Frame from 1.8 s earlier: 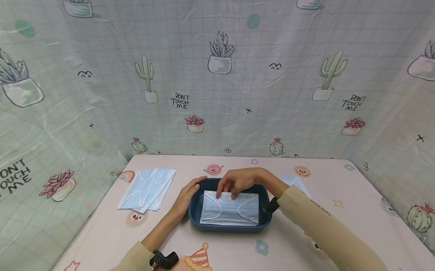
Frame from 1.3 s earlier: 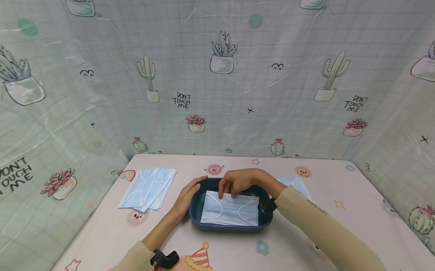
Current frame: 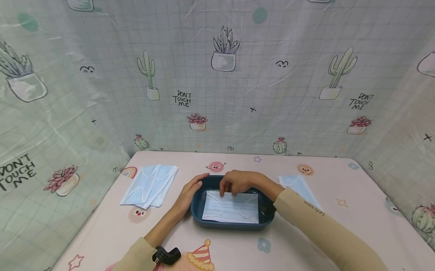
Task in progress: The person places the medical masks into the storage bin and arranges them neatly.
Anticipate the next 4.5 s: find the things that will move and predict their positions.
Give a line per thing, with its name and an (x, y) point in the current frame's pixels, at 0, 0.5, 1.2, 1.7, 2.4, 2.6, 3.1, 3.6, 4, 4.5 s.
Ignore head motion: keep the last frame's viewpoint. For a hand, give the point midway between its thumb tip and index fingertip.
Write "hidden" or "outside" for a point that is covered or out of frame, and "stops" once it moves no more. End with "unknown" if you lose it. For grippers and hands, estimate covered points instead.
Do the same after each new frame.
right hand: (226, 197) (224, 198) (224, 194) (236, 182) (273, 183) (284, 182) (300, 181) (306, 183) (307, 188) (307, 192)

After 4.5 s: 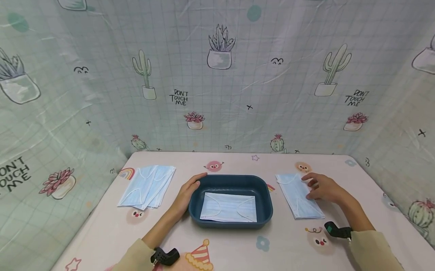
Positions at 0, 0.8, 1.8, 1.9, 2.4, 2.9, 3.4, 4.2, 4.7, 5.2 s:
light blue medical mask: (299, 196) (298, 193) (300, 193) (301, 193) (301, 194) (305, 195) (306, 196) (308, 195) stops
right hand: (304, 189) (306, 189) (304, 191) (304, 191) (303, 191) (305, 189) (305, 187) (307, 185) (307, 181) (304, 178)

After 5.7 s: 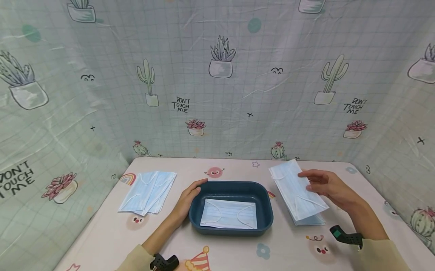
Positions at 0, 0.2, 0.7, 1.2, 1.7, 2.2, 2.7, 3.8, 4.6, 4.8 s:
light blue medical mask: (298, 190) (297, 189) (293, 189) (288, 187) (275, 186) (262, 186) (248, 190) (231, 205) (228, 209) (230, 211)
right hand: (302, 182) (301, 181) (297, 180) (293, 179) (280, 176) (265, 176) (250, 178) (227, 194) (223, 199) (224, 201)

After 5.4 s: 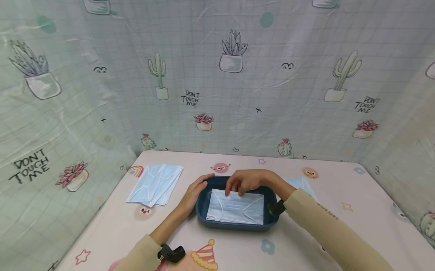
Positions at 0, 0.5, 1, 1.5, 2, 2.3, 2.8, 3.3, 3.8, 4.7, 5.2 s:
right hand: (232, 197) (233, 198) (231, 200) (231, 196) (245, 184) (263, 182) (293, 179) (307, 184) (309, 188) (309, 192) (310, 193)

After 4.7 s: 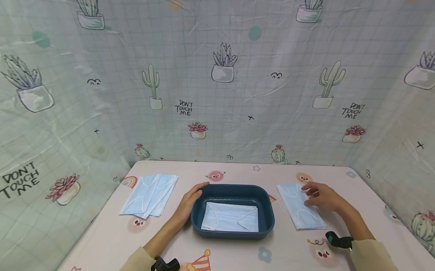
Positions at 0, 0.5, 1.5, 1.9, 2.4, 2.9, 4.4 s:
light blue medical mask: (300, 205) (300, 205) (304, 205) (304, 206) (303, 206) (304, 204) (309, 189)
right hand: (303, 197) (304, 198) (303, 200) (303, 201) (304, 201) (304, 199) (306, 186)

